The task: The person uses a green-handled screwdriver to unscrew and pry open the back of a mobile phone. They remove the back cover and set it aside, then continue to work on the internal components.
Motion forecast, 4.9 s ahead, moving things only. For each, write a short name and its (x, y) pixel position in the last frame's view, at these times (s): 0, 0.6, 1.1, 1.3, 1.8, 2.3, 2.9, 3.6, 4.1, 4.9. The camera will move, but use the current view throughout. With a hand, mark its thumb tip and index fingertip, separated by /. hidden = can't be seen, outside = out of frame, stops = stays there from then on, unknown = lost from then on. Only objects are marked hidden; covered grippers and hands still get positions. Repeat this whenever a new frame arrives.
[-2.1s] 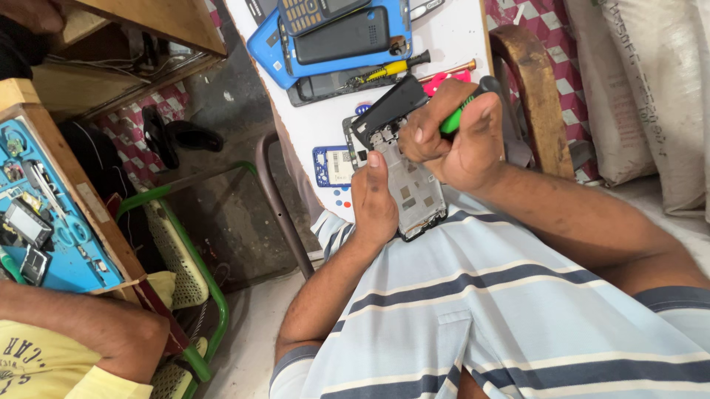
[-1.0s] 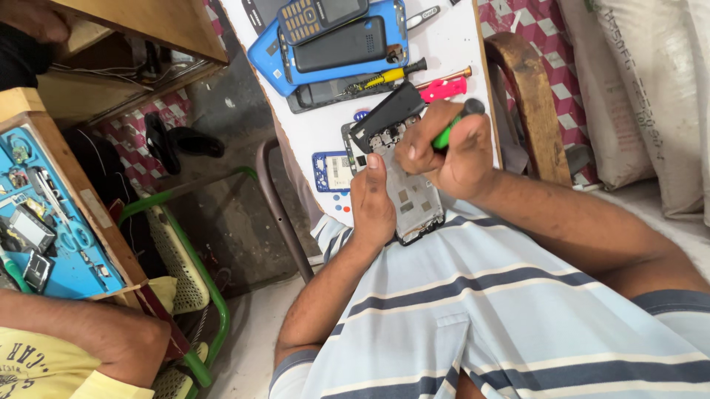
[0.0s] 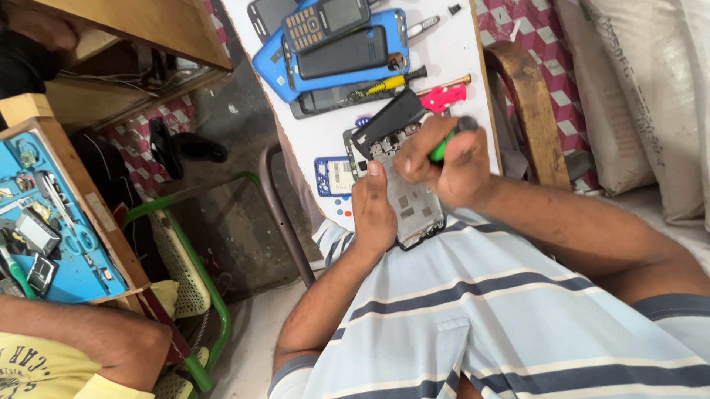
green-handled screwdriver: (439, 151) (440, 139) (439, 145) (442, 137) (440, 136) hidden hidden hidden (472, 113) (450, 136)
opened smartphone with silver frame: (405, 194) (403, 190) (405, 193) (406, 191) (410, 187) (419, 179) (414, 185) (418, 186) (413, 186) (406, 195)
left hand: (368, 164)/(380, 198) (368, 163)/(383, 196) (369, 164)/(383, 198) (370, 163)/(382, 197) (382, 171)/(392, 181) (392, 150)/(423, 170) (383, 150)/(411, 175) (386, 152)/(415, 171) (383, 150)/(411, 176) (378, 161)/(398, 188)
right hand: (472, 137)/(418, 165) (471, 131)/(417, 161) (475, 132)/(419, 162) (477, 127)/(422, 160) (485, 120)/(428, 157) (441, 136)/(437, 151) (454, 108)/(477, 123) (459, 102)/(488, 122) (463, 102)/(472, 124) (484, 117)/(439, 141)

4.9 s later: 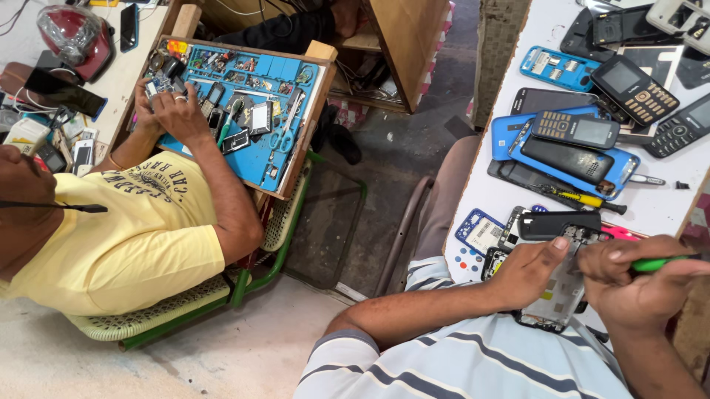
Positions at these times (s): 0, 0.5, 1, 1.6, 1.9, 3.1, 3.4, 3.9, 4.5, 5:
green-handled screwdriver: (646, 266) (640, 267) (643, 267) (647, 268) (637, 272) (633, 269) (628, 273) (625, 271) (639, 265) (633, 263)
right hand: (700, 271)/(624, 264) (708, 266)/(620, 266) (708, 272)/(617, 273) (706, 274)/(614, 274) (704, 277)/(613, 273) (694, 273)/(605, 271) (692, 275)/(605, 274) (688, 273)/(601, 272) (690, 273)/(608, 271) (689, 267)/(605, 267)

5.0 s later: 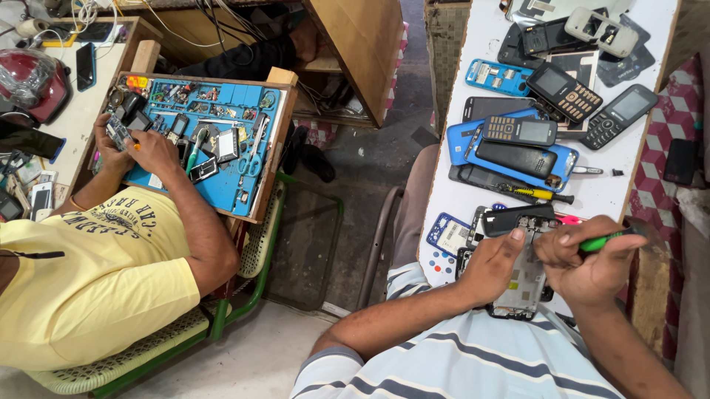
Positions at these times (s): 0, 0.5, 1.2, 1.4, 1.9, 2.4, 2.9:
green-handled screwdriver: (592, 245) (596, 243) (602, 244) (599, 247) (619, 239) (626, 243) (616, 251)
left hand: (518, 232)/(513, 261) (518, 231)/(514, 259) (518, 232)/(508, 254) (507, 236)/(495, 267) (508, 232)/(493, 265) (506, 229)/(495, 263) (504, 232)/(484, 263)
right hand: (640, 243)/(569, 253) (639, 242)/(569, 252) (644, 245)/(568, 255) (642, 250)/(574, 246) (660, 249)/(588, 242) (668, 253)/(597, 243) (669, 261)/(594, 253)

